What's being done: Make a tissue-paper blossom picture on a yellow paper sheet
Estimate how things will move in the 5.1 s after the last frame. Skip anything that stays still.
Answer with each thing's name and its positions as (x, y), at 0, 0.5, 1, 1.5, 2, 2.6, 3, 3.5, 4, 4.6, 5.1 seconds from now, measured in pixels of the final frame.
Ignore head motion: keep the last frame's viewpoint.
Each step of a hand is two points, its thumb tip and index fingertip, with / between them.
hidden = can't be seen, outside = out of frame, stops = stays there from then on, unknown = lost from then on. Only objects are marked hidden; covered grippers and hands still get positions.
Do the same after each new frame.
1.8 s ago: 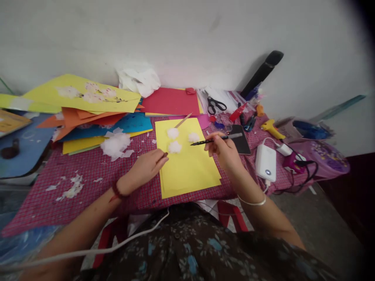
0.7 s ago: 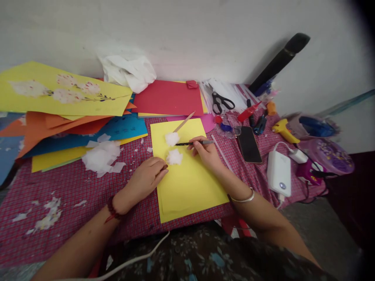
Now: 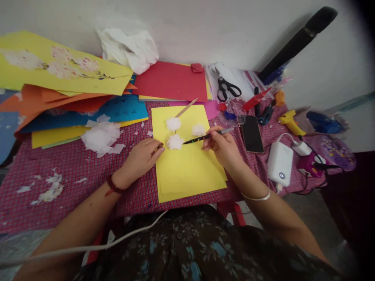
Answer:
thin black brush pen with grey end: (209, 136) (202, 145) (205, 150) (211, 161) (222, 167) (225, 166) (223, 166) (222, 166) (226, 168) (222, 167) (230, 145)
right hand: (209, 130)/(208, 134) (202, 141)/(202, 143) (203, 145)/(204, 148) (207, 158)/(210, 160) (220, 160)/(220, 162) (225, 160)/(222, 162) (222, 161)/(221, 163) (222, 162)/(221, 163) (222, 162)/(222, 165) (221, 164)/(220, 165) (235, 138)/(230, 142)

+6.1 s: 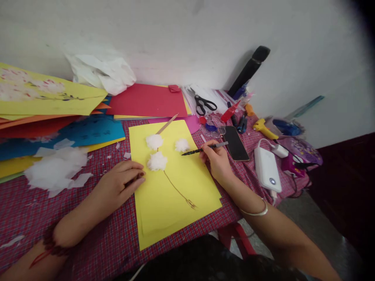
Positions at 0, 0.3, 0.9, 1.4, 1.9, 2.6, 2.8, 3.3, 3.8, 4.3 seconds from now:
thin black brush pen with grey end: (204, 149) (204, 147) (206, 150) (202, 153) (197, 163) (198, 160) (184, 164) (173, 166) (171, 168) (182, 160)
small brown pen cap: (141, 175) (141, 175) (142, 174) (141, 175) (141, 174) (145, 171) (147, 174) (149, 175) (148, 181) (154, 176)
left hand: (144, 178)/(145, 178) (144, 178)/(145, 177) (145, 178)/(145, 177) (145, 177)/(145, 177) (144, 177)/(144, 179) (145, 175)/(146, 177) (148, 177)/(147, 179) (151, 178)/(149, 181) (149, 184)/(144, 188) (156, 185)/(153, 175)
right hand: (202, 145)/(204, 148) (201, 145)/(203, 148) (202, 147)/(204, 150) (199, 149)/(201, 152) (192, 161)/(196, 164) (193, 158)/(193, 158) (179, 162)/(181, 164) (171, 164)/(173, 165) (169, 167)/(172, 165) (185, 158)/(179, 158)

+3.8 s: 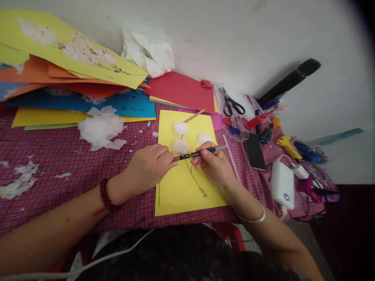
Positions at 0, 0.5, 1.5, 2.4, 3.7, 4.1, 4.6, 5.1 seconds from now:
thin black brush pen with grey end: (199, 153) (213, 148) hidden hidden hidden hidden hidden hidden
small brown pen cap: (175, 159) (187, 154) hidden hidden hidden hidden hidden hidden
pointed wooden stick: (195, 116) (195, 116) (195, 116) (227, 97) (267, 126) (259, 124) (256, 123) (263, 126)
left hand: (177, 161)/(168, 165) (181, 164)/(177, 156) (172, 160)/(167, 165) (171, 162)/(168, 167) (168, 147)/(170, 141) (165, 155)/(164, 153) stops
right hand: (200, 150)/(198, 151) (220, 145)/(209, 146) (263, 124)/(257, 121) (232, 103)/(229, 102) (259, 119)/(257, 120) (251, 118)/(244, 119) (251, 117)/(246, 121) (255, 120)/(251, 121)

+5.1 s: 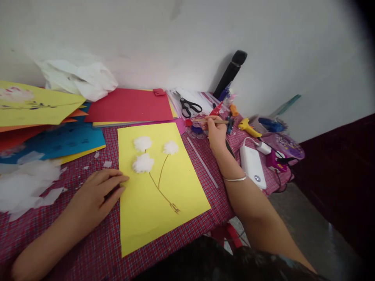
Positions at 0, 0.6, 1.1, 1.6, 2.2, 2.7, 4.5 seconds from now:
pointed wooden stick: (215, 121) (189, 130) (174, 124) (175, 131) stops
black marker with blue end: hidden hidden hidden hidden hidden (238, 106) (227, 188)
left hand: (122, 187)/(127, 180) (121, 190)/(127, 181) (122, 187)/(127, 180) (120, 187)/(126, 179) (122, 187)/(126, 180) (123, 186)/(126, 180) (82, 242)/(85, 243)
right hand: (208, 117)/(205, 119) (192, 126)/(185, 125) (182, 132)/(172, 132) (213, 125)/(207, 125) (218, 116)/(220, 113) (236, 108)/(237, 110) (217, 181)/(216, 185)

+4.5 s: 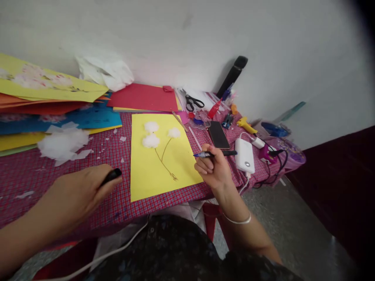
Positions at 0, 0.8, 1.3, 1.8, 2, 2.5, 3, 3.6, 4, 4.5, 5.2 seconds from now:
black marker with blue end: (216, 154) (207, 163) (202, 166) (195, 162) (190, 161) (186, 186) (238, 180) (216, 114) (209, 116) stops
black marker cap: (112, 176) (169, 172) (174, 175) (171, 179) (165, 182) (149, 193) (94, 178) (127, 166) (127, 169) stops
left hand: (105, 184)/(106, 188) (171, 177)/(161, 177) (171, 179)/(163, 179) (174, 182)/(169, 184) (167, 196)/(159, 198) (148, 196)/(142, 199) (105, 180)/(100, 190) (142, 164)/(140, 164) unknown
right hand: (208, 147)/(208, 153) (191, 163)/(195, 165) (180, 166)/(186, 169) (169, 168)/(174, 174) (172, 167)/(174, 167) (186, 192)/(166, 189) (237, 168)/(208, 177) (210, 109)/(211, 112) (204, 113)/(206, 115) (203, 114)/(206, 115) (206, 115)/(209, 116)

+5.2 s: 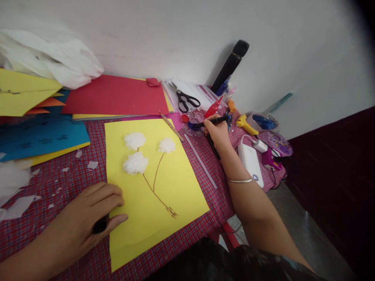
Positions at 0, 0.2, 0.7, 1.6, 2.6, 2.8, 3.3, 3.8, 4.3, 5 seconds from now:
black marker with blue end: (210, 123) (218, 120) (170, 144) (166, 150) (162, 140) (159, 140) (167, 138) (219, 115) (209, 120) (170, 136)
black marker cap: (100, 226) (108, 222) (111, 221) (112, 222) (112, 235) (111, 234) (112, 234) (110, 232) (109, 232) (117, 231)
left hand: (124, 209)/(126, 208) (129, 210)/(123, 213) (133, 209)/(132, 206) (132, 210)/(129, 209) (126, 208)/(134, 205) (126, 206)/(134, 205) (126, 206)/(133, 205) (129, 210)/(136, 201) (130, 213)/(136, 202) (129, 206)/(134, 202)
right hand: (205, 119)/(209, 121) (209, 116)/(213, 119) (162, 147)/(164, 142) (160, 155)/(156, 150) (156, 142)/(158, 139) (154, 143)/(156, 141) (163, 139)/(164, 137) (218, 104)/(217, 112) (206, 111)/(208, 119) (167, 134)/(169, 134)

